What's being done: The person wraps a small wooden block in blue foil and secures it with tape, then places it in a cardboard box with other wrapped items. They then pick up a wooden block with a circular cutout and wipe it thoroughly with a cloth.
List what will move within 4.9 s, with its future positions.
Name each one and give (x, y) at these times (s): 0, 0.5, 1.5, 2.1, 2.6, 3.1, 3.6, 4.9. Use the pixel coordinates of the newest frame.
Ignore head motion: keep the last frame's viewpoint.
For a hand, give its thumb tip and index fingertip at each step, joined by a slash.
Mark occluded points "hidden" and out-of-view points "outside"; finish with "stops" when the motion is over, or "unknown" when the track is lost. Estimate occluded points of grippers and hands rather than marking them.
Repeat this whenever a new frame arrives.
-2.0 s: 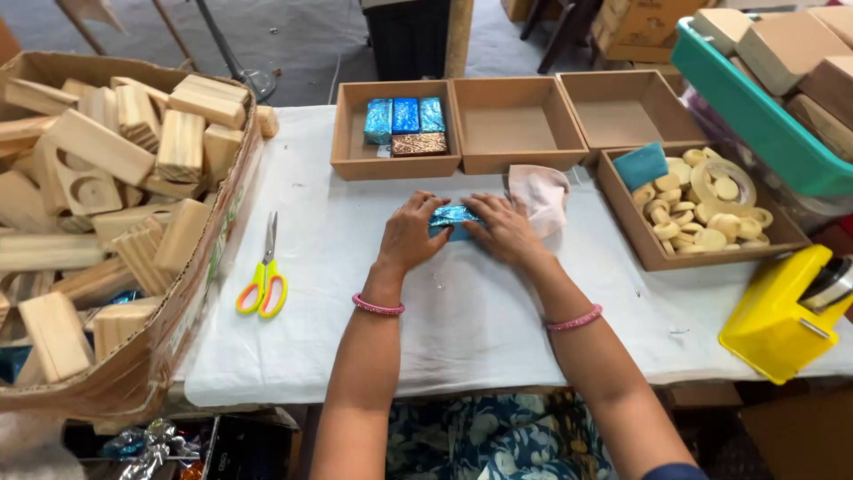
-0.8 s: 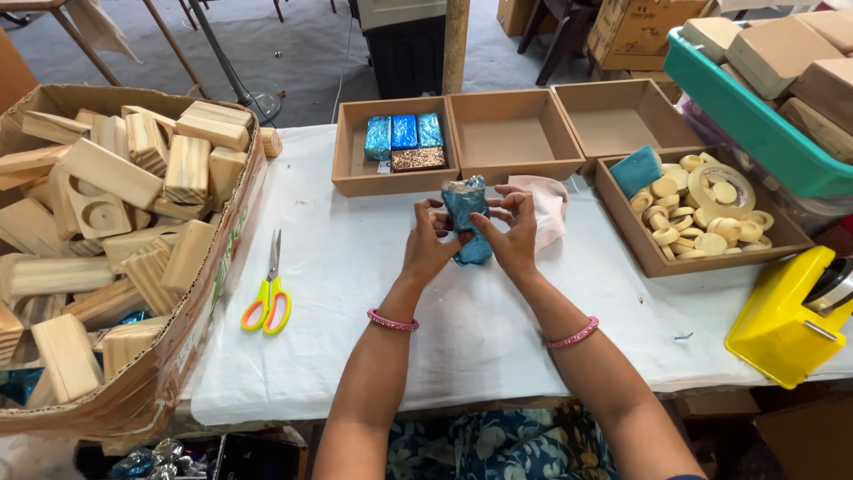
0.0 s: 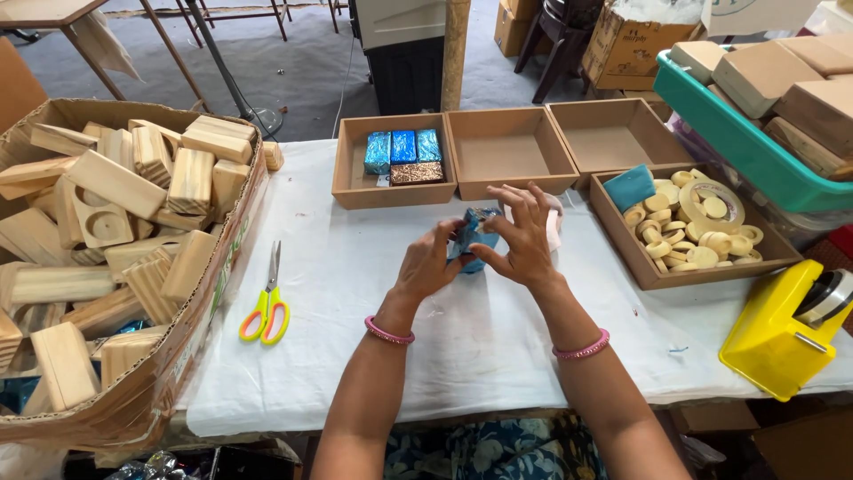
block wrapped in light blue foil: (472, 239) (467, 235) (460, 229) (457, 231) stops
left hand: (474, 254)/(458, 221) (465, 250)/(451, 216) (458, 244)/(446, 214) (458, 236)/(448, 219) (457, 228)/(453, 223) (454, 234)/(455, 218) (453, 232)/(456, 221) (459, 241)/(455, 220)
right hand: (470, 243)/(485, 224) (458, 245)/(483, 230) (464, 233)/(477, 216) (465, 232)/(467, 221) (473, 220)/(480, 209) (466, 229)/(463, 219) (470, 232)/(468, 224) (467, 239)/(464, 224)

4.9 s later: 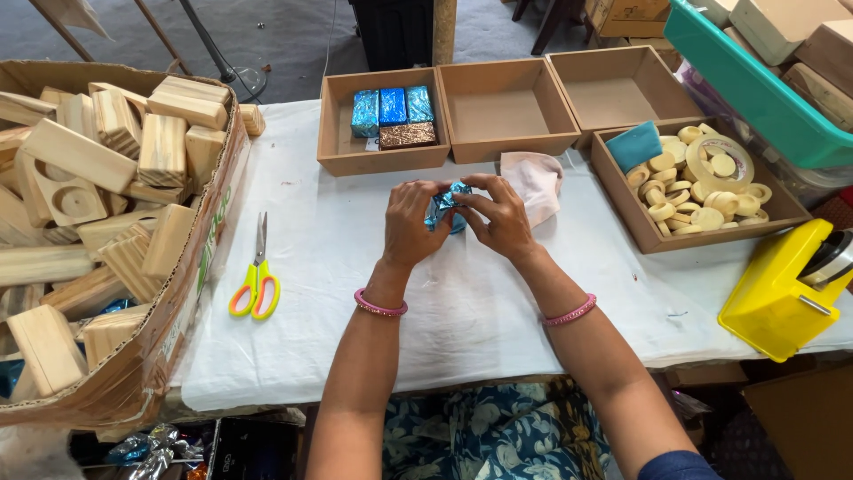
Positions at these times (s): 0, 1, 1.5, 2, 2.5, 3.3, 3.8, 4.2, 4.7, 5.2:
block wrapped in light blue foil: (446, 207) (462, 197) (461, 195) (458, 194) (452, 198) (451, 194) (446, 189) (447, 192) (442, 192) (448, 180)
left hand: (450, 210)/(446, 188) (462, 195)/(462, 178) (459, 195)/(460, 176) (456, 192)/(456, 175) (448, 196)/(445, 171) (449, 201)/(442, 157) (447, 196)/(442, 172) (449, 196)/(445, 177) (443, 195)/(436, 168) (412, 182)/(431, 175)
right hand: (458, 208)/(455, 193) (821, 280)/(823, 284) (818, 284)/(824, 291) (746, 315)/(754, 323) (489, 181)/(490, 181) (463, 181)/(487, 152) (461, 200)/(468, 175) (456, 184)/(474, 164) (447, 223)/(449, 182) (469, 190)/(457, 170)

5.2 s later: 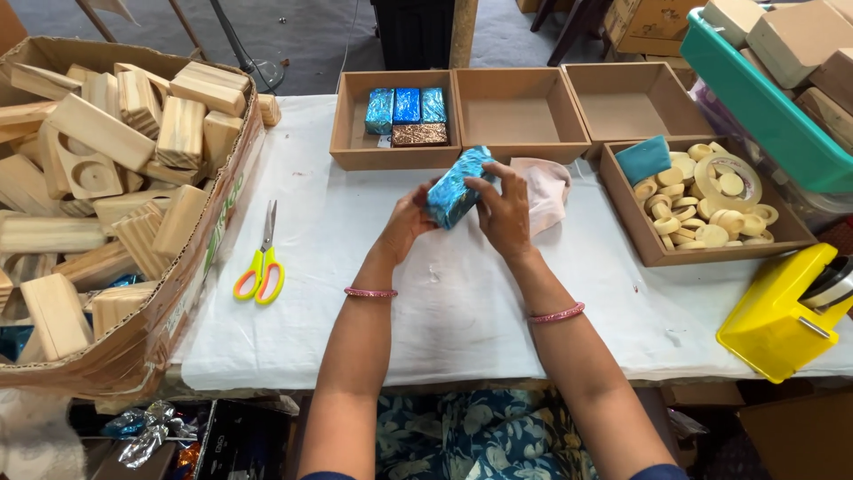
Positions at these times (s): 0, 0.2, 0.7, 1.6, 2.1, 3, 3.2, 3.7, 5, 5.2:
block wrapped in light blue foil: (458, 187) (450, 189) (454, 193) (461, 204) (464, 200) (471, 202) (465, 198) (462, 199) (464, 215) (463, 215)
left hand: (424, 186)/(442, 181) (455, 214)/(439, 170) (471, 206)/(440, 160) (474, 227)/(457, 183) (477, 226)/(463, 179) (473, 213)/(457, 174) (465, 206)/(437, 182) (462, 207)/(453, 182) (461, 208)/(460, 181) (459, 208)/(462, 183)
right hand: (478, 198)/(468, 178) (485, 184)/(499, 156) (442, 215)/(464, 182) (452, 220)/(465, 205) (453, 209)/(468, 197) (486, 191)/(499, 187) (482, 188)/(503, 178) (469, 198)/(483, 184) (484, 189)/(485, 181) (474, 192)/(484, 178)

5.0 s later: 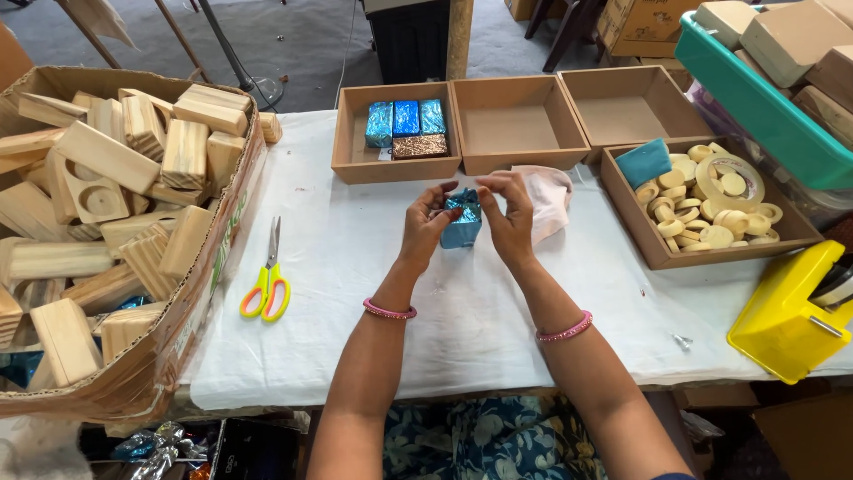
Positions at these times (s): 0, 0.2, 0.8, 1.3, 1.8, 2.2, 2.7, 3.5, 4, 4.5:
left hand: (458, 211)/(457, 185) (456, 211)/(458, 187) (460, 210)/(457, 186) (455, 208)/(457, 192) (450, 206)/(453, 203) (456, 220)/(459, 197) (459, 212)/(461, 193) (472, 206)/(473, 188) stops
right hand: (479, 192)/(480, 184) (470, 195)/(479, 181) (478, 193)/(471, 189) (468, 206)/(464, 197) (460, 221)/(461, 203) (466, 217)/(462, 205) (578, 249)/(595, 236) outside (804, 309)/(797, 313) (760, 335)/(772, 340)

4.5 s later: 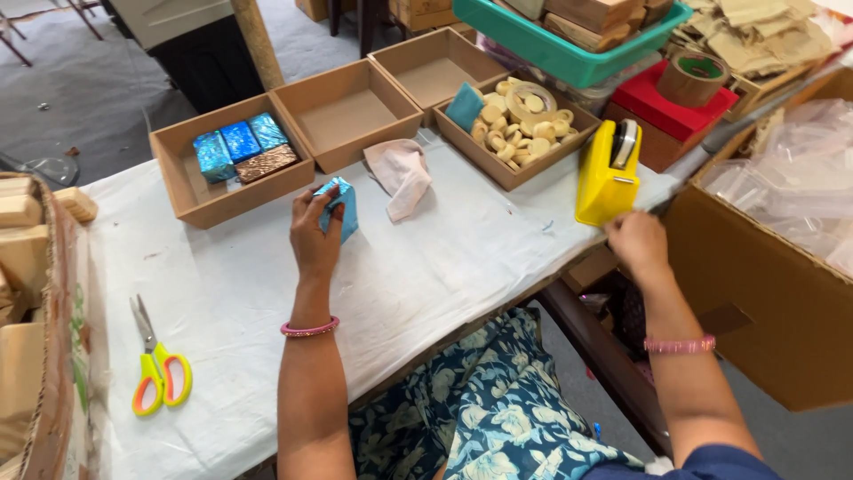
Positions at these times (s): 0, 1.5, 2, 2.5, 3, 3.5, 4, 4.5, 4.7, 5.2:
block wrapped in light blue foil: (339, 209) (343, 211) (343, 212) (338, 210) (336, 216) (335, 215) (187, 149) (197, 157) (197, 156) (193, 146)
left hand: (340, 204)/(335, 187) (347, 219)/(332, 191) (347, 213)/(334, 192) (345, 212)/(323, 188) (337, 213)/(311, 204) (334, 206)/(304, 173) (182, 145)/(152, 142) (219, 176)/(176, 168) (219, 175)/(188, 168) (208, 177)/(204, 170)
right hand: (607, 224)/(615, 224) (344, 195)/(343, 169) (347, 200)/(346, 188) (355, 227)/(355, 205) (364, 210)/(371, 202) (366, 206)/(371, 202) (374, 210)/(377, 206) (370, 210)/(375, 206) (370, 215)/(374, 209) (368, 219)/(372, 214)

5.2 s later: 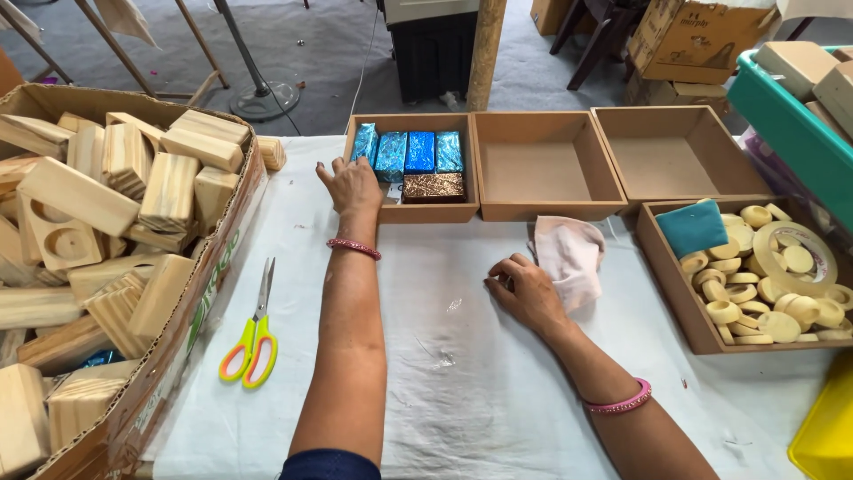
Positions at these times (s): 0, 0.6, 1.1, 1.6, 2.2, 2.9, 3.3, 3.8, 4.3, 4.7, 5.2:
block wrapped in light blue foil: (364, 145) (367, 144) (370, 146) (366, 147) (367, 154) (354, 147) (346, 136) (334, 164) (347, 165) (382, 186) (379, 168)
block wrapped in light blue foil: (391, 155) (391, 155) (391, 155) (391, 155) (391, 155) (391, 155) (391, 155) (391, 155) (394, 148) (383, 134) (383, 134)
left hand: (364, 175)/(364, 168) (363, 183)/(368, 158) (369, 186)/(383, 157) (369, 176)/(377, 158) (381, 176)/(346, 164) (356, 141)/(332, 131) (320, 144)/(308, 140) (318, 192)/(318, 185) (320, 191)/(318, 182) (351, 179)/(345, 167) (333, 174)/(346, 173)
right hand: (486, 282)/(493, 277) (487, 286)/(492, 279) (488, 287)/(492, 280) (487, 285)/(492, 280) (485, 286)/(490, 281) (487, 282)/(491, 277) (495, 272)/(499, 267) (421, 201)/(421, 196) (384, 152)/(387, 139) (373, 173)/(379, 173) (375, 188)/(372, 149)

